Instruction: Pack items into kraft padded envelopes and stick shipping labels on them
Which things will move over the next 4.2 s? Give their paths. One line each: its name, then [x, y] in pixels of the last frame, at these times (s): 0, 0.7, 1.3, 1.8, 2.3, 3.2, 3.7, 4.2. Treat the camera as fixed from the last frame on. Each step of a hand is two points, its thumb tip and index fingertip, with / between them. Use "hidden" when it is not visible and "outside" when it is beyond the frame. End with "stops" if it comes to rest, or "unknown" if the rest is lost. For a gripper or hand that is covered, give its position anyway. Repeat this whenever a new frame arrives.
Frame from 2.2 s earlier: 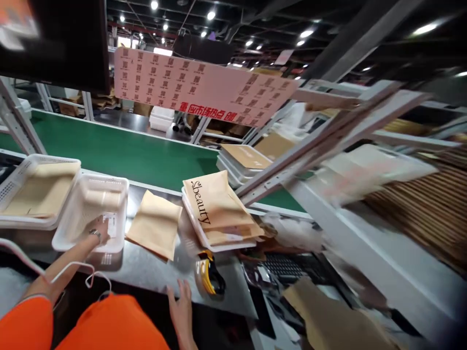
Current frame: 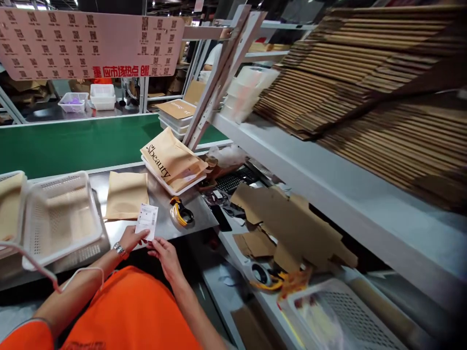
white shipping label: [147, 221] [150, 224] [167, 248] [167, 239] [172, 244] [133, 223] [133, 210] [135, 211]
left hand: [150, 230]/[148, 237] [153, 228]/[150, 237] [165, 248]/[162, 251] [160, 234]/[154, 233] [170, 236]/[168, 240] [133, 233]/[135, 231] [130, 228]/[130, 235] [134, 227]/[132, 234]
right hand: [153, 238]/[149, 239] [158, 244]/[154, 244] [163, 250]/[160, 253] [367, 335]/[359, 333] [274, 276]/[270, 277] [127, 226]/[129, 230] [134, 212]/[137, 220] [143, 221]/[149, 222]

